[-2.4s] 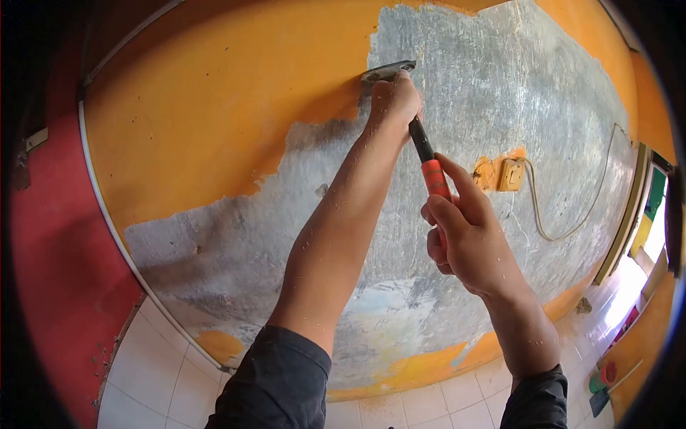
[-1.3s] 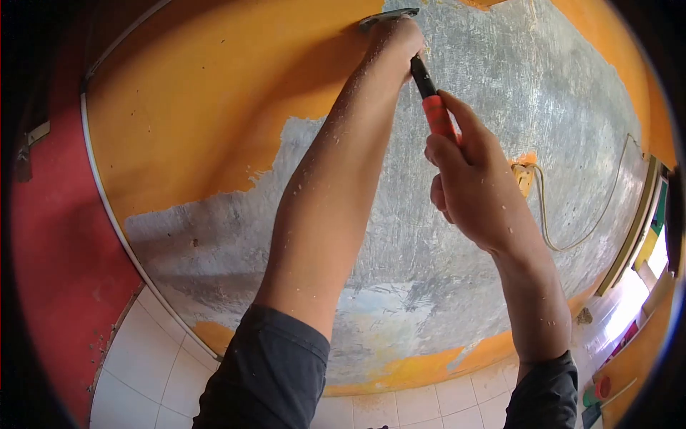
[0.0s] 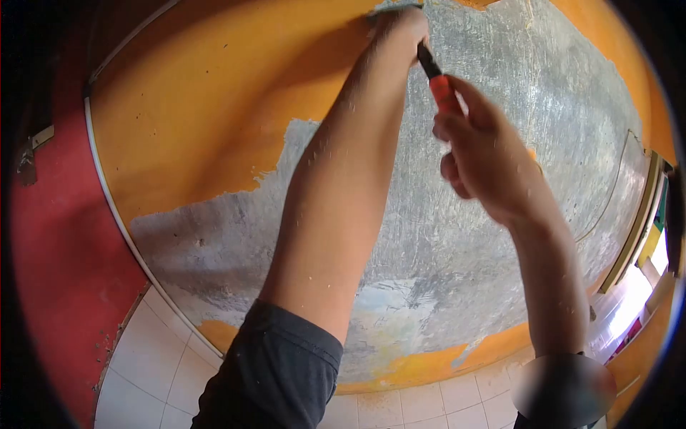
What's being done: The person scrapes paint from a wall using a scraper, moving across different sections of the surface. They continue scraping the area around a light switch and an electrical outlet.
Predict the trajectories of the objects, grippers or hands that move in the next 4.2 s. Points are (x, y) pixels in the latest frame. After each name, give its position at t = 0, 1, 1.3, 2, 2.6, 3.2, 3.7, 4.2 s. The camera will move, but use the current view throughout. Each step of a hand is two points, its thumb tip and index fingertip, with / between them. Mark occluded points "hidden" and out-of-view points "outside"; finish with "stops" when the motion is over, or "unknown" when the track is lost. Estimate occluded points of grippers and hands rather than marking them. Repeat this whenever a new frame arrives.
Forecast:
scraper with black and orange handle: (431, 66) (442, 133) (417, 237) (421, 258) (376, 226) (360, 221) (365, 199) (357, 221)
left hand: (419, 35)/(421, 39) (423, 62)/(432, 83) (398, 145)/(407, 160) (406, 178)/(417, 191) (361, 143)/(374, 149) (354, 137)/(366, 151) (353, 113)/(369, 126) (344, 136)/(362, 148)
right hand: (442, 122)/(435, 90) (458, 207)/(461, 161) (421, 310)/(432, 273) (428, 311)/(435, 288) (369, 280)/(382, 260) (349, 271)/(362, 256) (352, 249)/(369, 232) (351, 277)/(367, 255)

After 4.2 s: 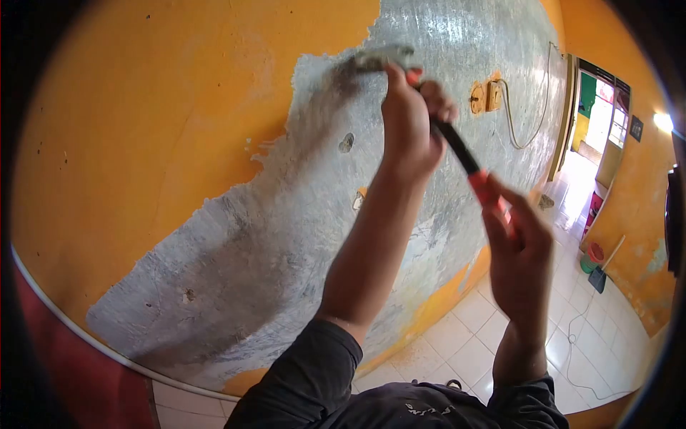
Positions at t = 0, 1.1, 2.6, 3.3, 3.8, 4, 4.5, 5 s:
scraper with black and orange handle: (463, 154) (476, 101) (470, 49) (479, 69) (477, 41) (474, 74) (462, 28) (476, 60)
left hand: (385, 67)/(420, 76) (402, 25)/(426, 32) outside outside/(430, 12) outside outside/(419, 13) outside/(393, 5) (406, 1)/(417, 8)
right hand: (494, 215)/(494, 185) (512, 152)/(506, 124) (521, 109)/(511, 76) (537, 136)/(522, 104) (547, 98)/(531, 60) (537, 133)/(521, 99) (548, 78)/(532, 47) (545, 117)/(532, 88)

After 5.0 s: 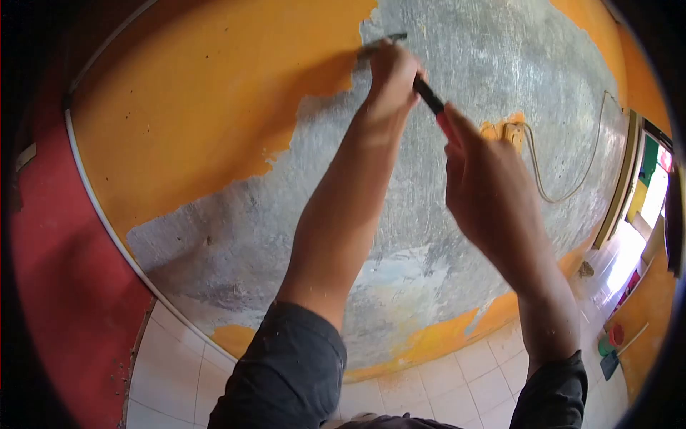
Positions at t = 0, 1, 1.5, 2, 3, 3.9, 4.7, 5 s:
scraper with black and orange handle: (432, 100) (435, 62) (432, 52) (430, 22) (417, 168) (411, 112) (403, 68) (405, 133)
left hand: (396, 46)/(407, 51) (403, 14)/(409, 22) (403, 15)/(409, 24) (407, 3)/(410, 8) (389, 82)/(401, 96) (382, 55)/(393, 70) (393, 31)/(395, 43) (385, 59)/(392, 72)
right hand: (460, 150)/(452, 122) (468, 103)/(455, 78) (462, 90)/(452, 66) (466, 68)/(452, 46) (443, 211)/(426, 194) (441, 155)/(420, 145) (429, 107)/(414, 104) (431, 161)/(409, 153)

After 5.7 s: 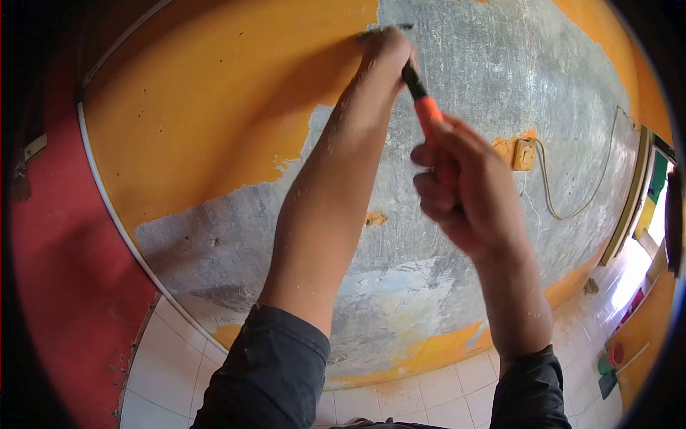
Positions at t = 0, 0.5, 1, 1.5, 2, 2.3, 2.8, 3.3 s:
scraper with black and orange handle: (416, 87) (423, 99) (427, 64) (423, 37) (427, 39) (421, 227) (399, 161) (409, 178)
left hand: (397, 40)/(402, 46) (404, 45)/(407, 51) (409, 21)/(415, 32) (405, 10)/(408, 17) (404, 5)/(410, 14) (399, 138)/(409, 159) (384, 84)/(395, 109) (391, 99)/(406, 118)
right hand: (443, 121)/(431, 119) (452, 126)/(435, 133) (452, 86)/(443, 105) (452, 69)/(443, 83) (459, 64)/(455, 77) (438, 266)/(429, 250) (413, 210)/(400, 193) (405, 223)/(397, 208)

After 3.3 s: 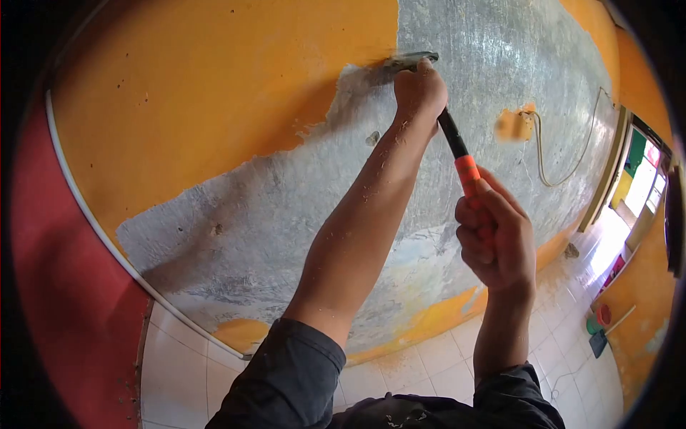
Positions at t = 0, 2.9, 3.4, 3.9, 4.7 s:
scraper with black and orange handle: (456, 143) (457, 51) outside outside (470, 7)
left hand: (425, 65)/(436, 85) outside/(426, 4) outside outside outside
right hand: (478, 185)/(456, 171) (502, 74)/(495, 84) (480, 17)/(467, 14) (493, 16)/(477, 12) (511, 26)/(512, 39)

